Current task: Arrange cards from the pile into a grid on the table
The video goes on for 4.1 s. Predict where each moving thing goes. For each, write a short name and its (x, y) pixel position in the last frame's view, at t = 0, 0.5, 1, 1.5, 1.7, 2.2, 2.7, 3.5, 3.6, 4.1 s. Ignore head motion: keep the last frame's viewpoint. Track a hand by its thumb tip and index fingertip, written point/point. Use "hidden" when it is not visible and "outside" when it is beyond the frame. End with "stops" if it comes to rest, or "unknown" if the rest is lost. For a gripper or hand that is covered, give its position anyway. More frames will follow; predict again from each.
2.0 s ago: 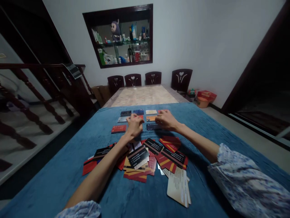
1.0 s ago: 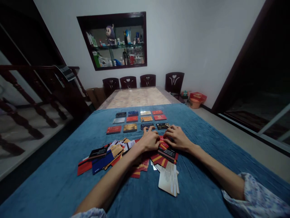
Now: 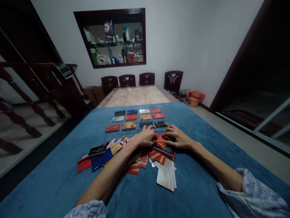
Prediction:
red card with white text: (161, 139) (161, 139) (159, 132) (160, 131) (159, 131) (160, 131) (160, 131) (160, 130) (160, 130) (153, 128)
left hand: (154, 142)/(153, 144) (153, 142)/(153, 144) (154, 132)/(155, 134) (151, 132)/(158, 128) (151, 133)/(158, 129) (151, 135)/(156, 129) (152, 134)/(157, 128) (153, 134)/(155, 128) (152, 134)/(155, 128) (146, 132)/(148, 128)
right hand: (164, 142)/(162, 139) (164, 142)/(163, 140) (166, 132)/(161, 131) (167, 131)/(162, 129) (166, 132)/(162, 128) (166, 134)/(161, 127) (165, 135)/(161, 126) (164, 134)/(162, 125) (164, 134)/(162, 125) (158, 132)/(156, 124)

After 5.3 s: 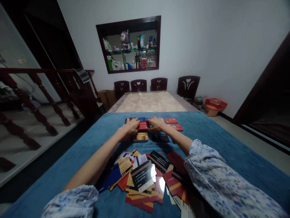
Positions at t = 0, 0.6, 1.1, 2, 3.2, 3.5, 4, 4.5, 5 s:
black card with white text: (159, 160) (159, 160) (159, 160) (159, 160) (157, 157) (157, 158) (157, 157) (157, 150) (156, 146)
right hand: (148, 129)/(148, 125) (147, 130)/(147, 126) (149, 130)/(147, 127) (150, 128)/(149, 123) (161, 166)/(163, 160) (160, 171)/(163, 161) (166, 163)/(165, 162) (167, 152)/(165, 155) (163, 147)/(159, 145)

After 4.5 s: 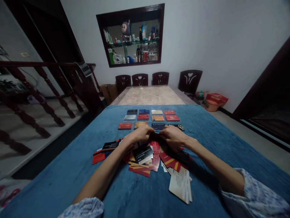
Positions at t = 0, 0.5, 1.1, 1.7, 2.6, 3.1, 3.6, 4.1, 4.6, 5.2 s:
black card with white text: (155, 137) (155, 134) (155, 133) (156, 131) (156, 129) (149, 126) (141, 118) (135, 113) (133, 110) (133, 110)
left hand: (148, 136)/(155, 136) (148, 133)/(153, 134) (147, 134)/(152, 130) (147, 133)/(152, 128) (148, 134)/(150, 128) (142, 130)/(144, 125) (135, 124)/(137, 118) (130, 118)/(132, 113) (129, 114)/(131, 112) (128, 114)/(131, 111)
right hand: (163, 136)/(162, 139) (160, 133)/(157, 132) (161, 134)/(157, 128) (162, 137)/(157, 127) (160, 133)/(158, 125) (153, 130)/(151, 122) (147, 122)/(145, 116) (139, 118)/(140, 112) (138, 113)/(138, 110) (136, 113)/(137, 110)

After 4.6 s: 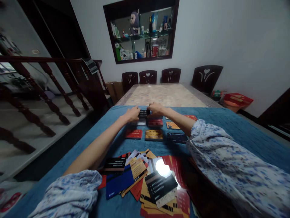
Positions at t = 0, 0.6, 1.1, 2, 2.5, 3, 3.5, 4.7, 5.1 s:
red card with yellow stripe: (203, 167) (203, 167) (203, 167) (203, 167) (203, 167) (203, 167) (203, 167) (195, 161) (193, 161)
left hand: (137, 117)/(140, 114) (136, 116)/(139, 113) (136, 117)/(139, 115) (136, 118)/(141, 113) (135, 120)/(140, 114) (133, 131)/(140, 122) (140, 148)/(151, 139) (186, 167)/(191, 165) (189, 173)/(195, 172)
right hand: (149, 117)/(148, 112) (146, 116)/(147, 112) (146, 117)/(146, 114) (145, 118)/(143, 111) (146, 118)/(145, 115) (152, 130)/(150, 128) (162, 150)/(159, 147) (196, 172)/(196, 162) (199, 175)/(193, 161)

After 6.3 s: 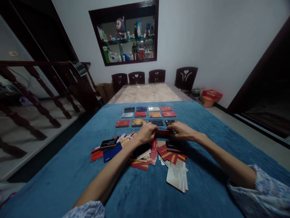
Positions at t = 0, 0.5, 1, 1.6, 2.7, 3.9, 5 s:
red card with yellow stripe: (163, 133) (162, 130) (160, 127) (160, 126) (148, 120) (140, 113) (140, 113)
left hand: (154, 131)/(157, 133) (153, 131)/(156, 131) (151, 127)/(155, 126) (151, 126)/(155, 122) (141, 125)/(145, 117) (136, 117)/(138, 114) (135, 119)/(138, 115)
right hand: (172, 135)/(171, 136) (170, 132)/(166, 131) (167, 131)/(160, 122) (166, 129)/(161, 123) (153, 125)/(150, 117) (144, 117)/(145, 114) (144, 118)/(145, 115)

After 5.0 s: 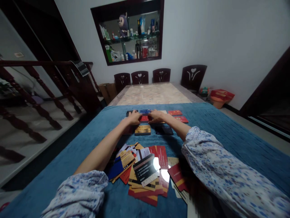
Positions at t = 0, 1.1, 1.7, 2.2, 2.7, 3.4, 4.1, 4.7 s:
black card with magnetic stripe: (194, 168) (194, 168) (194, 168) (193, 167) (193, 167) (188, 157) (183, 149) (183, 147)
left hand: (139, 124)/(142, 119) (158, 138)/(162, 137) (179, 164)/(186, 163) (183, 174)/(185, 171) (185, 175)/(185, 170) (179, 156)/(181, 158) (168, 151)/(178, 145) (169, 151)/(178, 141)
right hand: (149, 123)/(150, 120) (173, 133)/(174, 135) (196, 157)/(194, 158) (203, 179)/(198, 170) (204, 179)/(196, 170) (201, 159)/(192, 157) (196, 155)/(186, 145) (194, 154)/(186, 141)

